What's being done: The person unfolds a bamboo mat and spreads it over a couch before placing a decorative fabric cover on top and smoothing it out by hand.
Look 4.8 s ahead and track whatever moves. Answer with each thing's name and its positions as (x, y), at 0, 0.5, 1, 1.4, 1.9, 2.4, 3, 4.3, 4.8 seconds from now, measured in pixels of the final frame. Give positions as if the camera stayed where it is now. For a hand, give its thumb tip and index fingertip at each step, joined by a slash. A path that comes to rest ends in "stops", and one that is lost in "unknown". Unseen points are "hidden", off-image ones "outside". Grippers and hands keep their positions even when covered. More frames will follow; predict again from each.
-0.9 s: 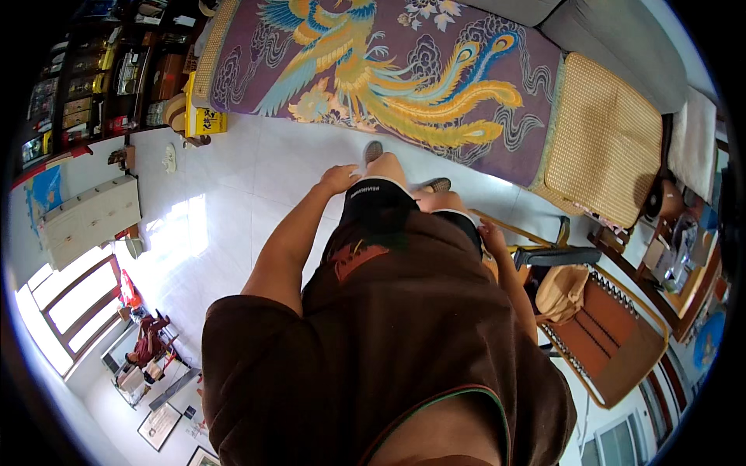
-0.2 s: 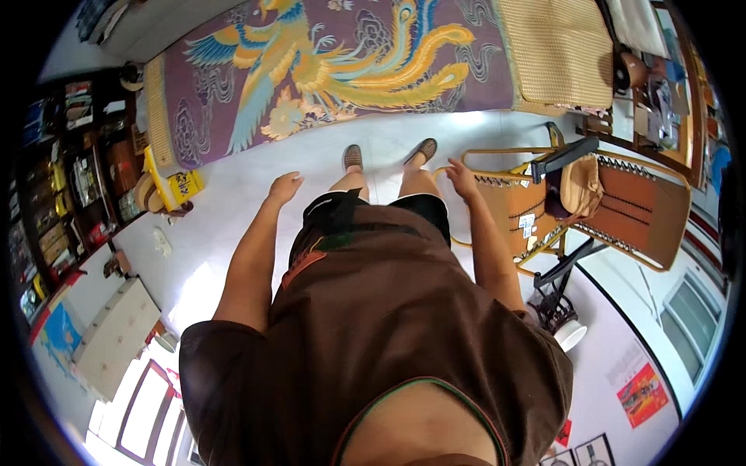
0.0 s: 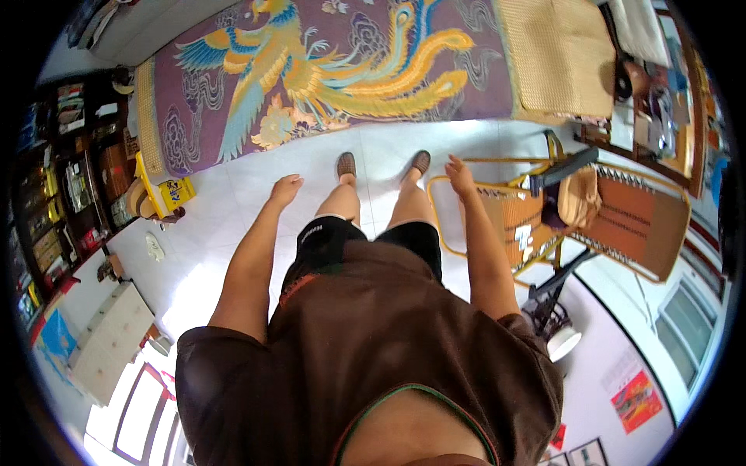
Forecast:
purple phoenix-patterned fabric cover: (321, 70) (321, 70) (344, 73) (341, 76) (343, 71) (336, 60) stops
left hand: (303, 176)/(300, 172) (340, 138)/(341, 142) (350, 132)/(349, 135) (355, 135)/(356, 138) (372, 122)/(366, 103) (352, 172)/(350, 163) (287, 189)/(286, 177) (310, 223)/(312, 207) (356, 223)/(360, 209)
right hand: (447, 162)/(450, 152) (490, 130)/(494, 127) (511, 119)/(509, 123) (521, 127)/(523, 133) (504, 118)/(505, 102) (449, 175)/(449, 168) (437, 226)/(440, 219) (424, 297)/(427, 291) (424, 316)/(428, 311)

